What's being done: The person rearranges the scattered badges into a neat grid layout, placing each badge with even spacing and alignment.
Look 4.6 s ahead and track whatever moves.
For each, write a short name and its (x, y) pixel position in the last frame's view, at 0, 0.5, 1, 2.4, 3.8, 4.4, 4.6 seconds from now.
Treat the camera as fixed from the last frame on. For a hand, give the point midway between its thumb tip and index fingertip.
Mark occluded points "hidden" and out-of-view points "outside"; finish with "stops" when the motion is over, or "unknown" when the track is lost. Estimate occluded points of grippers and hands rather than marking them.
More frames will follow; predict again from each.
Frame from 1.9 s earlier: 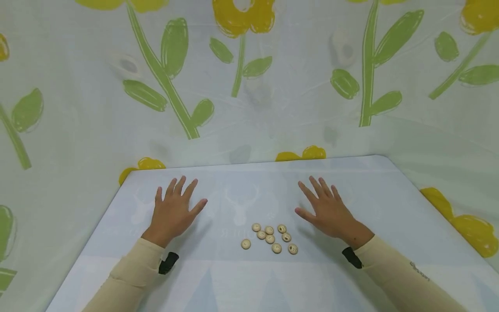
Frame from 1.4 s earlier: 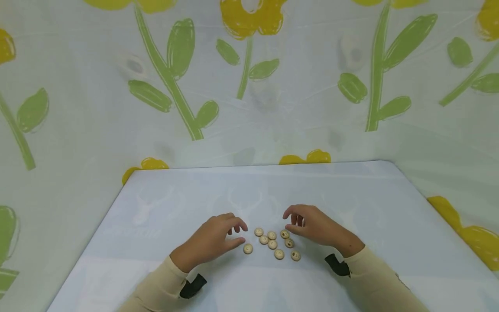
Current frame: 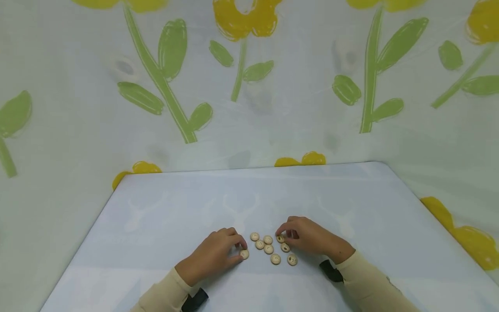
round wooden badge with dark mark: (281, 238) (280, 239) (280, 238) (271, 226) (258, 219) stops
right hand: (280, 240) (279, 241) (280, 242) (269, 230) (257, 223) stops

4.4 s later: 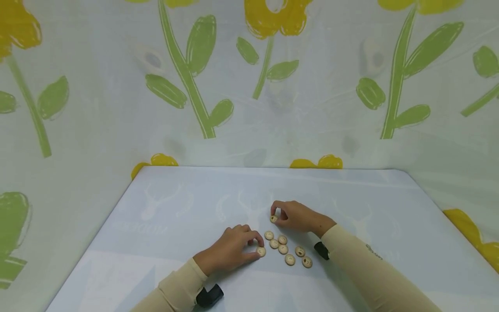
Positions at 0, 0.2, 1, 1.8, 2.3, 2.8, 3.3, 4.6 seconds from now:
right hand: (273, 221) (273, 221) (278, 227) (281, 240) (282, 242) (281, 242) (281, 242) (280, 236)

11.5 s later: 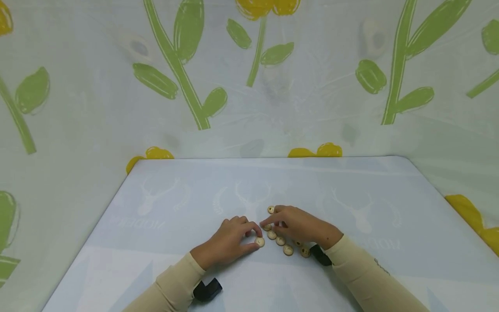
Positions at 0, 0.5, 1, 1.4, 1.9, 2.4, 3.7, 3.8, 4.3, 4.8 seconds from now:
round wooden badge: (267, 226) (267, 227) (269, 227) (271, 227) (273, 226) (277, 221) (285, 215) (285, 214) (288, 212) (291, 211)
right hand: (266, 230) (267, 229) (268, 230) (269, 231) (271, 229) (275, 226) (283, 218) (283, 218) (286, 215) (289, 215)

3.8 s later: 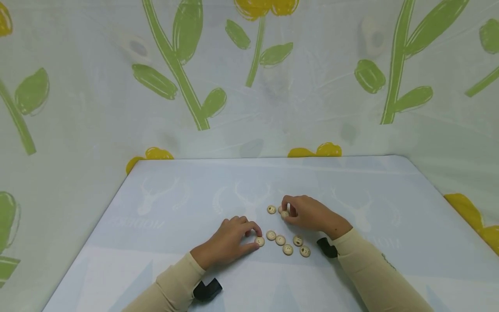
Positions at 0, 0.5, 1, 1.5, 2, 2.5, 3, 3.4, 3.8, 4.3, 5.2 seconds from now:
right hand: (283, 217) (286, 215) (288, 214) (290, 213) (291, 213) (291, 213) (291, 212) (290, 213) (289, 211) (285, 214) (275, 227)

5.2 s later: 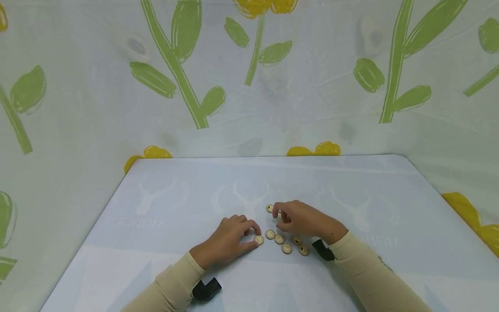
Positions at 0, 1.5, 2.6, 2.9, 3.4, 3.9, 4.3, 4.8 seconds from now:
round wooden badge: (270, 234) (270, 233) (270, 233) (270, 229) (271, 223) stops
right hand: (274, 225) (267, 236) (267, 236) (268, 232) (269, 227) stops

